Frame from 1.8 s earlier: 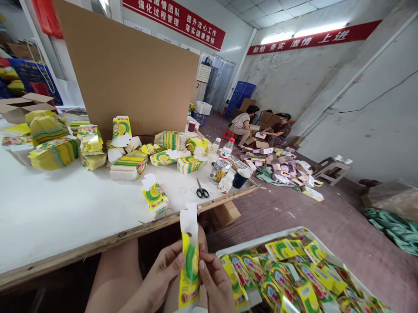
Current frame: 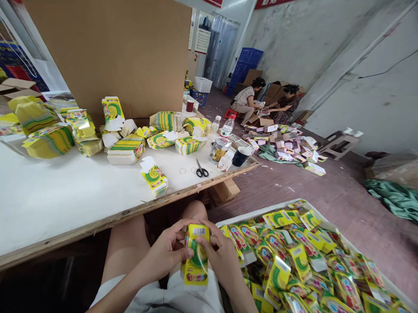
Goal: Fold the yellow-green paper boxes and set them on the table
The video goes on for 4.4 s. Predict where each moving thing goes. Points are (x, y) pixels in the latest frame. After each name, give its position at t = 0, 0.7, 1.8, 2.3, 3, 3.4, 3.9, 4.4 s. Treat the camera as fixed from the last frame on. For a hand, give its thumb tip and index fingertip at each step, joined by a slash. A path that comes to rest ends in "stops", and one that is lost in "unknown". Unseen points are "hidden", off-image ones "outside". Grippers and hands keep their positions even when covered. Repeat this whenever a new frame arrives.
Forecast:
yellow-green paper box: (153, 176) (154, 176) (175, 231) (179, 242) (182, 246) (182, 248) (188, 254) hidden
left hand: (198, 250)/(200, 222) (157, 189)/(159, 183) (176, 227)/(185, 222) (179, 241)/(180, 220) (183, 244)/(191, 223) (185, 246)/(191, 222) (192, 249)/(198, 227) (145, 169)/(142, 166)
right hand: (199, 233)/(197, 222) (232, 254)/(229, 248) (184, 237)/(184, 236) (191, 235)/(193, 219) (191, 236)/(191, 222) (187, 237)/(190, 222) (200, 233)/(196, 225) (211, 241)/(208, 234)

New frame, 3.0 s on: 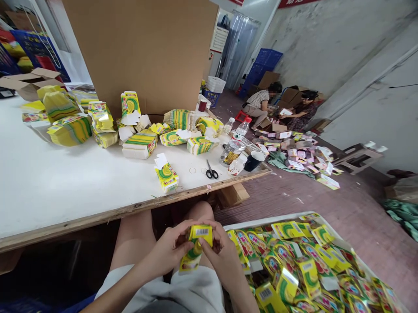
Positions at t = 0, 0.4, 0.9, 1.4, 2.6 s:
yellow-green paper box: (195, 246) (195, 247) (201, 255) hidden hidden
small stack of flat yellow-green boxes: (167, 177) (167, 177) (167, 177) (167, 177) (148, 189)
left hand: (195, 244)/(204, 224) (197, 246)/(204, 222) (204, 250)/(211, 229) (158, 165)/(155, 162) (142, 155)/(141, 155)
right hand: (202, 237)/(202, 223) (198, 237)/(201, 222) (213, 235)/(208, 227) (222, 244)/(218, 237) (153, 193)/(153, 179)

